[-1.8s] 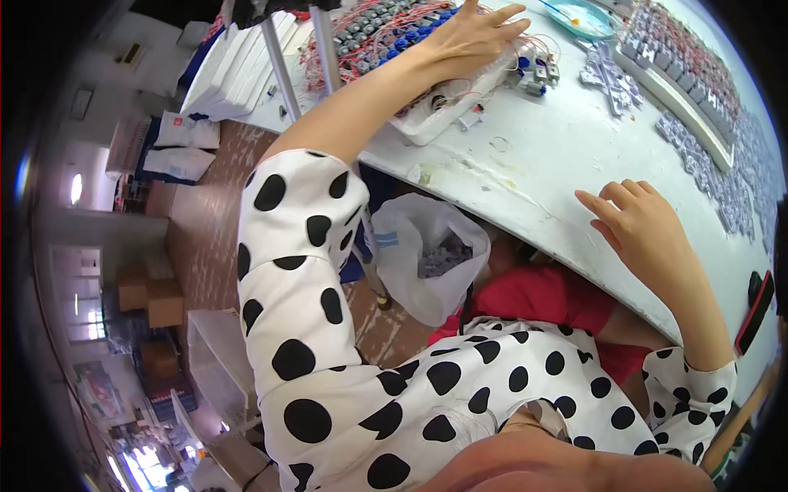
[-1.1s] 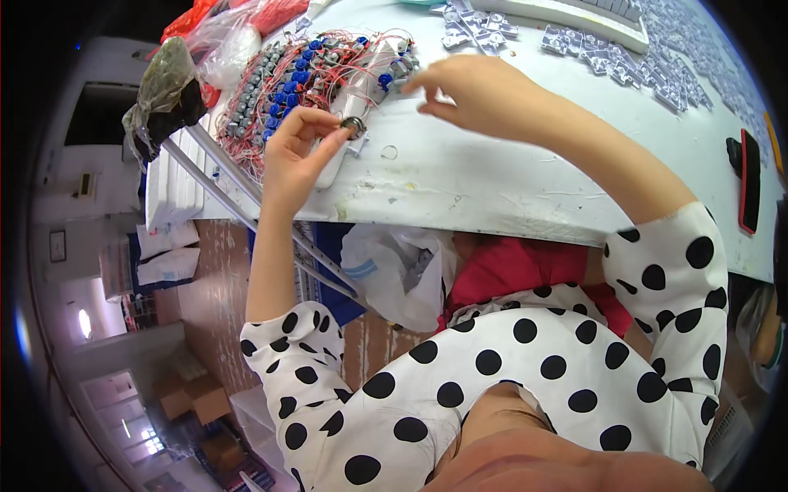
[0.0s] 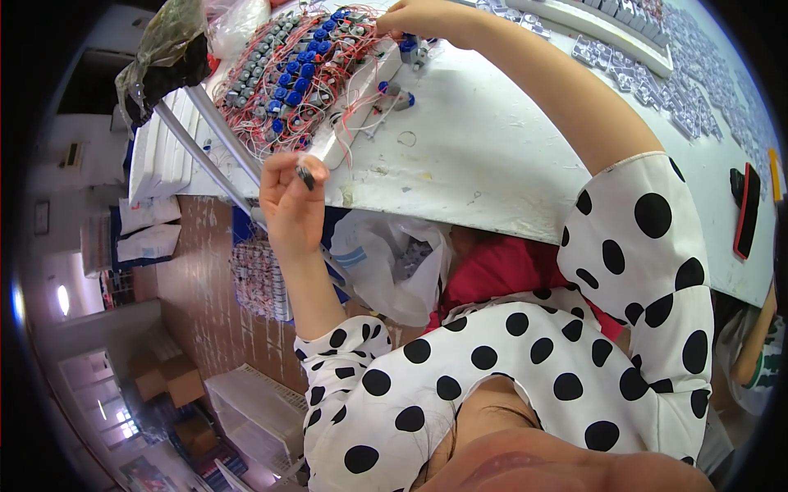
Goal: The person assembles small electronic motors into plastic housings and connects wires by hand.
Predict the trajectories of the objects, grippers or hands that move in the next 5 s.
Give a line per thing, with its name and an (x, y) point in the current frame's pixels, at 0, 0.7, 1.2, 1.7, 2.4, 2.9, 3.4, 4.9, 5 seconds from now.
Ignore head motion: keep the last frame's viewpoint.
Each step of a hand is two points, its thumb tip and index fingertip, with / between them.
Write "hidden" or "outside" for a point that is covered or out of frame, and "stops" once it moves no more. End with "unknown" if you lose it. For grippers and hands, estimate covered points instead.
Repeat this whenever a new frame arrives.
blue-capped motor with wires and round speaker: (396, 95) (397, 109) (398, 99) (489, 57) (566, 53) (656, 127) (652, 153) (626, 182) (634, 181)
left hand: (293, 183)/(288, 152) (482, 223)/(490, 208) (473, 214)/(481, 199) (508, 180)/(521, 168) (574, 63)/(574, 47) (711, 69)/(708, 43) (647, 159)/(648, 135) (620, 185)/(620, 164) (614, 188)/(617, 157)
right hand: (376, 30)/(382, 41) (409, 103)/(404, 97) (405, 105)/(402, 95) (501, 63)/(495, 55) (596, 90)/(589, 62) (680, 65)/(654, 33) (664, 171)/(672, 150) (642, 194)/(634, 174) (646, 193)/(640, 175)

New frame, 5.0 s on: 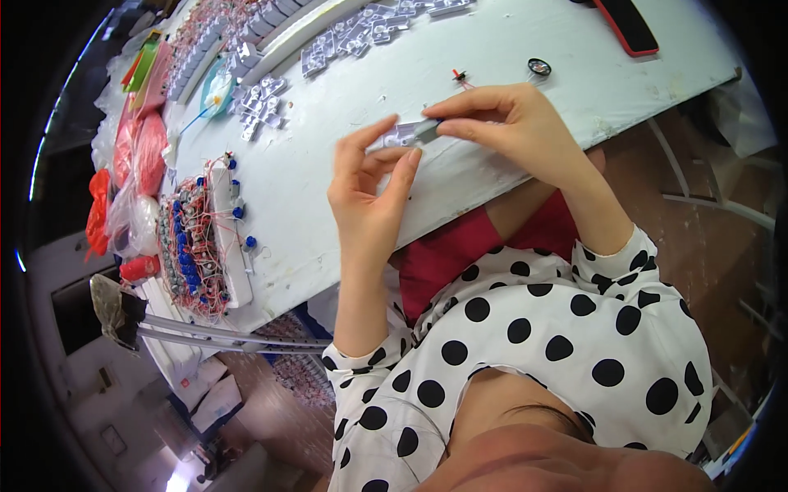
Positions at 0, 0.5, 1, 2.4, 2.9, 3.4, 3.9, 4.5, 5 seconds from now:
blue-capped motor with wires and round speaker: (425, 129) (394, 163) (395, 171) (393, 177) (393, 177) (393, 177) (393, 177) (402, 168) (399, 168)
gray plastic housing base: (396, 135) (390, 180) (386, 195) stops
gray plastic housing cover: hidden hidden hidden (295, 151) (326, 160) (322, 166) (369, 194) (353, 195) (356, 196)
left hand: (414, 155)/(395, 123) (409, 197)/(379, 147) (395, 198)/(361, 148) (304, 182)/(285, 170) (355, 198)/(341, 179) (327, 181)/(295, 165) (375, 221)/(358, 191) (369, 227)/(348, 203) (371, 227)/(353, 202)
right hand: (444, 128)/(428, 115) (414, 164)/(400, 151) (410, 170)/(412, 162) (310, 163)/(310, 135) (336, 151)/(316, 142) (345, 160)/(330, 141) (379, 188)/(371, 175) (435, 167)/(438, 166) (433, 171)/(434, 165)

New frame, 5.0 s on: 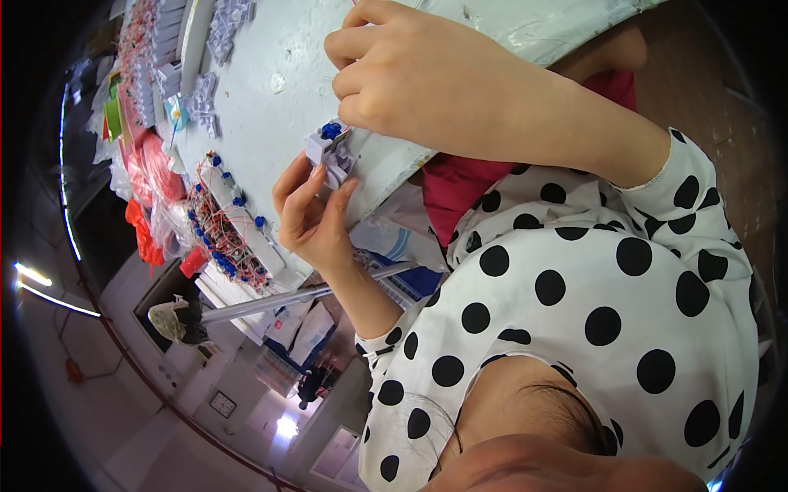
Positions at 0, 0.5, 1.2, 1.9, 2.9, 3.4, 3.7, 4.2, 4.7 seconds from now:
blue-capped motor with wires and round speaker: (330, 132) (330, 132) (349, 142) (352, 134) (183, 59) hidden hidden (104, 66) (108, 67)
gray plastic housing base: (342, 164) (342, 164) (349, 160) (342, 157) (168, 86) hidden hidden (77, 111) (78, 119)
gray plastic housing cover: (324, 156) (329, 149) (335, 151) (343, 149) (178, 71) hidden hidden (73, 109) (74, 118)
left hand: (356, 181)/(320, 168) (364, 176)/(329, 159) (365, 179)/(348, 156) (393, 180)/(358, 159) (206, 84)/(160, 71) unknown
right hand: (380, 114)/(384, 102) (388, 111)/(396, 105) (365, 131)/(339, 118) (373, 135)/(360, 126) (205, 96)/(187, 66) unknown

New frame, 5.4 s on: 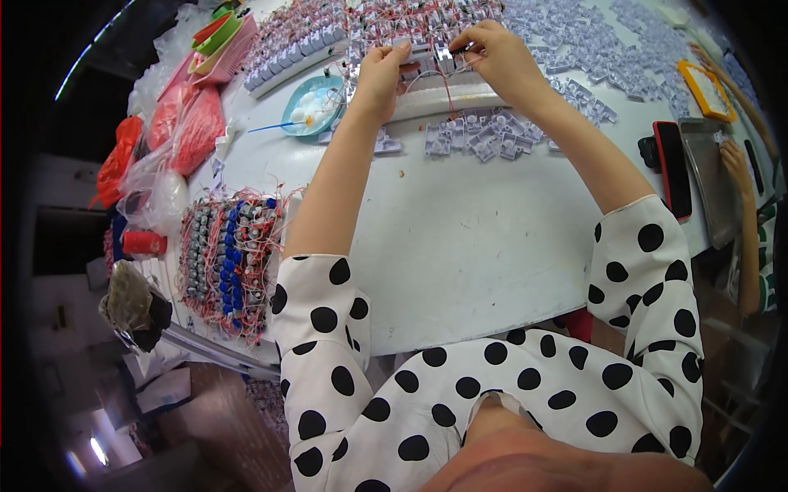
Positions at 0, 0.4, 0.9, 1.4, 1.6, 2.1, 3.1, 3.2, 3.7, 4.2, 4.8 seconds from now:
blue-capped motor with wires and round speaker: (412, 61) (392, 48) (372, 58) (368, 54) (360, 56) (370, 54) (347, 24) (350, 24) (373, 71) (362, 42) (376, 81)
gray plastic housing base: (409, 61) (386, 50) (367, 59) (364, 55) (356, 57) (365, 55) (339, 26) (342, 26) (364, 71) (353, 39) (371, 81)
gray plastic housing cover: (405, 52) (376, 41) (360, 51) (353, 47) (344, 49) (356, 49) (329, 21) (332, 20) (361, 64) (350, 33) (369, 75)
left hand: (406, 42)/(408, 49) (374, 41)/(367, 44) (362, 45)/(356, 47) (352, 45)/(353, 47) (347, 48)/(351, 49) (350, 49)/(353, 51) (337, 18)/(327, 24) (337, 23)/(323, 25) (368, 78)/(346, 62) (363, 42)/(343, 26) (381, 89)/(360, 68)
right hand: (465, 55)/(454, 48) (421, 82)/(415, 72) (399, 81)/(392, 85) (400, 74)/(394, 80) (398, 77)/(393, 84) (399, 83)/(396, 86) (417, 110)/(384, 108) (403, 94)/(374, 81) (385, 63)/(372, 59) (373, 33)/(360, 37) (381, 65)/(388, 72)

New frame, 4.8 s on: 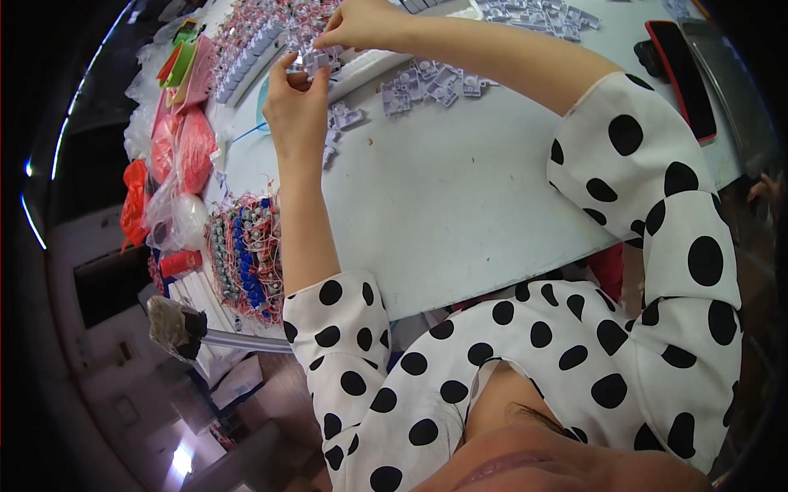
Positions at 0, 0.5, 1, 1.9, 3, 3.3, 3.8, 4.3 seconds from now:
gray plastic housing base: hidden hidden hidden hidden (496, 115) (518, 194) hidden hidden
left hand: (326, 67)/(299, 55) (333, 63)/(310, 59) (340, 60)/(322, 63) (249, 110)/(252, 101) (402, 292)/(390, 279) (328, 303)/(315, 293) (282, 256)/(279, 247) (280, 251)/(280, 236)
right hand: (317, 45)/(329, 46) (316, 38)/(326, 30) (323, 52)/(327, 43) (496, 61)/(509, 60) (507, 122)/(500, 97) (533, 207)/(518, 176) (331, 270)/(315, 268) (280, 221)/(281, 218)

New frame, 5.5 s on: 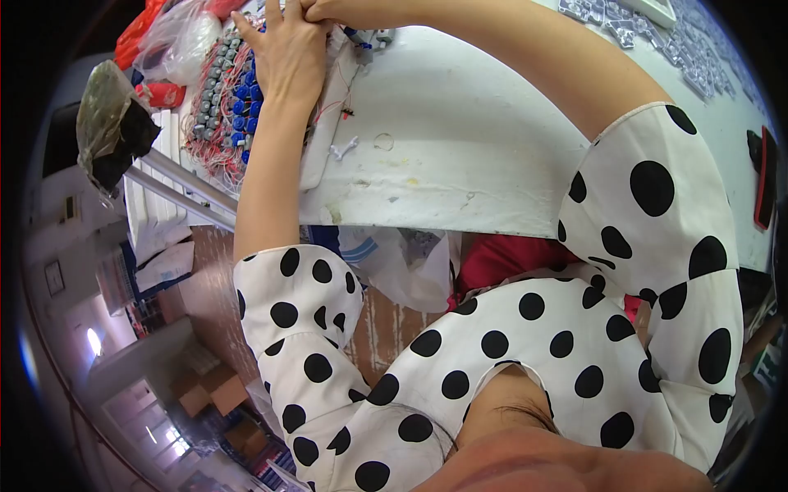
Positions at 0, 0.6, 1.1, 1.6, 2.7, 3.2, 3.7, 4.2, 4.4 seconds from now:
blue-capped motor with wires and round speaker: (380, 37) (376, 56) (374, 70) (374, 87) (666, 51) (697, 92) (672, 66) (670, 153) (658, 158)
left hand: (324, 21)/outside (305, 88)/(305, 74) (343, 167)/(327, 155) (499, 189)/(508, 180) (693, 71)/(699, 64) (717, 134)/(732, 131) (671, 67)/(689, 65) (682, 189)/(706, 168) (663, 184)/(690, 155)
right hand: (327, 23)/(328, 21) (369, 15)/(350, 14) (380, 87)/(352, 65) (380, 95)/(370, 75) (700, 86)/(695, 74) (712, 114)/(702, 92) (716, 117)/(699, 92) (720, 189)/(700, 166) (694, 195)/(687, 168)

